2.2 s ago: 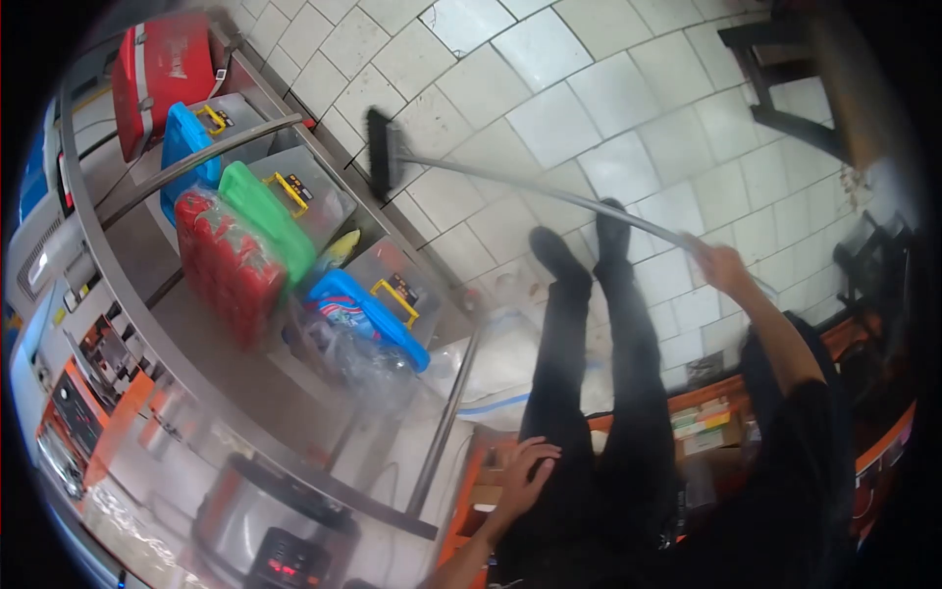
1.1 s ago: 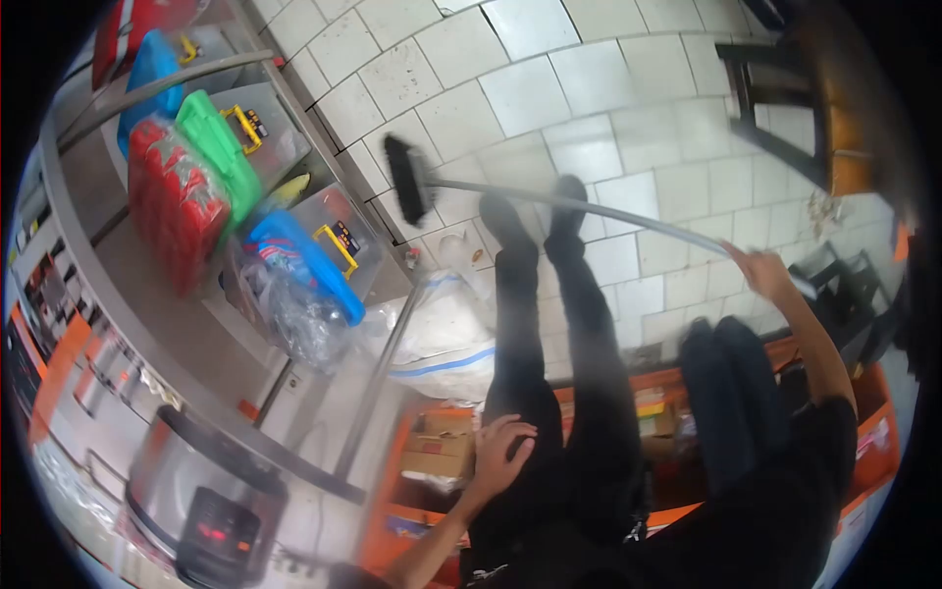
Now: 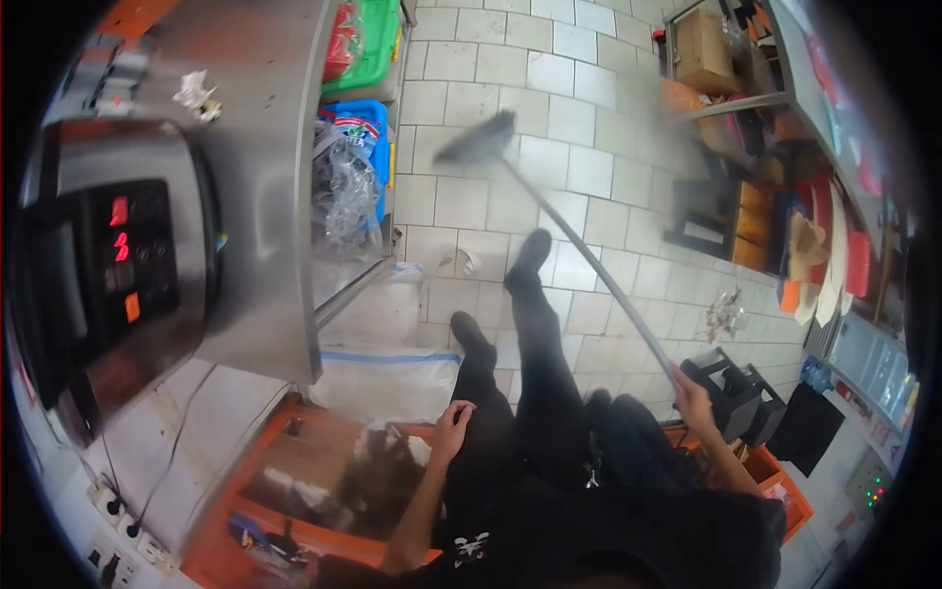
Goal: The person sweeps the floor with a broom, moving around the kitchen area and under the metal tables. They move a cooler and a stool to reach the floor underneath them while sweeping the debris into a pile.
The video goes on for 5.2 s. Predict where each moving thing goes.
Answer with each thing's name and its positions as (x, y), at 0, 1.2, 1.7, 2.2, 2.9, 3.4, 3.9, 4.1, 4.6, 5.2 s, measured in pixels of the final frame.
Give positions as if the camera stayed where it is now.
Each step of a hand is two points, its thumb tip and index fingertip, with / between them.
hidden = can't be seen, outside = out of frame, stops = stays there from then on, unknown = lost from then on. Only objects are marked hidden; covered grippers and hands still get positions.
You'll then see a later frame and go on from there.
broom with gray handle and black bristles: (583, 250) (566, 343) (729, 390) (698, 408) (572, 402) (647, 430) (699, 517) (639, 504) (677, 481) (705, 558)
left hand: (471, 406)/(473, 405) (467, 427)/(470, 427) (470, 446)/(471, 445) (481, 444)/(479, 442) (597, 403)/(603, 374) (639, 393)/(630, 395) (704, 499)/(685, 495) (627, 472)/(615, 469) (667, 450)/(657, 449) (688, 530)/(683, 521)
right hand: (677, 376)/(673, 357) (648, 395)/(629, 370) (753, 450)/(753, 438) (750, 476)/(749, 461) (634, 453)/(621, 421) (737, 503)/(710, 516) outside (702, 571)/(680, 578) (691, 545)/(676, 550) outside

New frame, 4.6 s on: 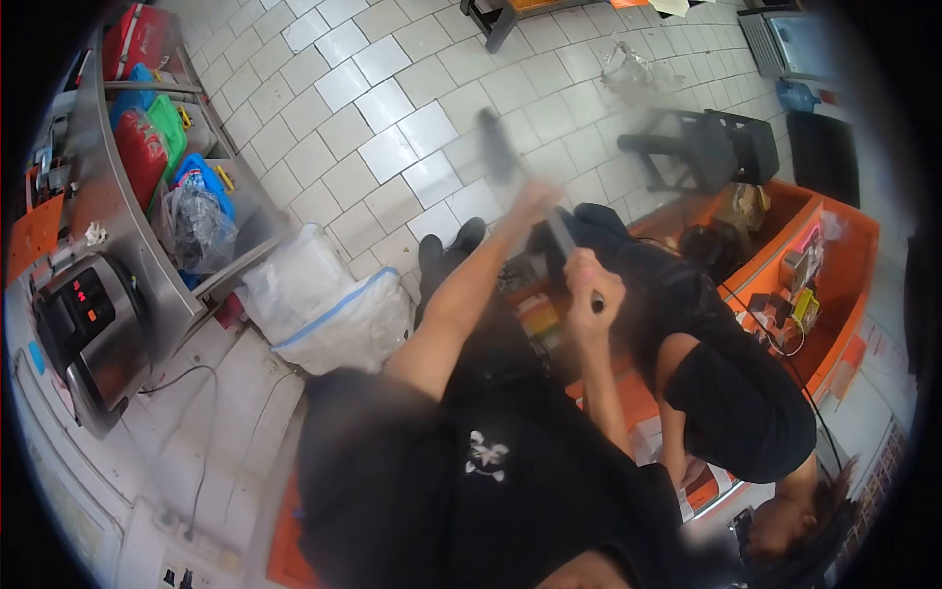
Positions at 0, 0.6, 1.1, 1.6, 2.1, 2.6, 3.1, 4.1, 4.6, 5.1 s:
broom with gray handle and black bristles: (549, 211) (674, 289) (540, 346) (388, 286) (431, 224) (583, 129) (618, 86) (510, 224) (520, 295) (530, 302)
left hand: (558, 198)/(547, 205) (652, 273)/(630, 263) (484, 337)/(483, 309) (377, 276)/(372, 264) (423, 218)/(425, 203) (555, 138)/(552, 128) (559, 116)/(560, 94) (457, 224)/(463, 205) (500, 267)/(500, 242) (492, 297)/(493, 282)
right hand: (580, 265)/(573, 289) (747, 469)/(714, 433) (532, 568)/(495, 521) (405, 306)/(382, 301) (382, 277)/(366, 253) (583, 164)/(565, 140) (697, 24)/(660, 6) (610, 199)/(581, 189) (470, 395)/(440, 375) (604, 287)/(586, 282)

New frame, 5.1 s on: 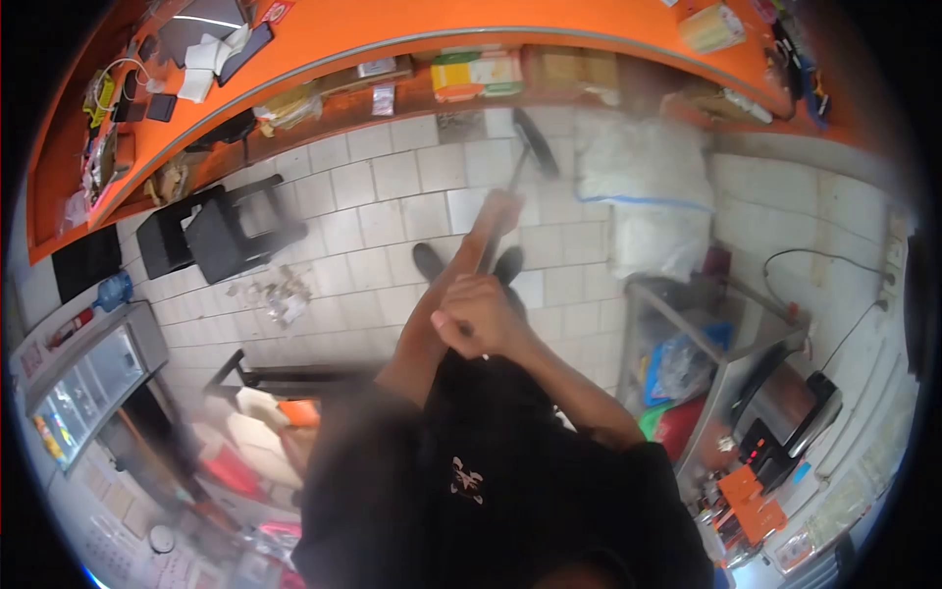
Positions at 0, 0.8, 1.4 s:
broom with gray handle and black bristles: (497, 228) (331, 254) (261, 276)
left hand: (521, 201)/(511, 215) (389, 210)/(385, 230) (297, 221)/(306, 238)
right hand: (439, 320)/(460, 329) (245, 376)/(269, 386) (209, 380)/(228, 387)

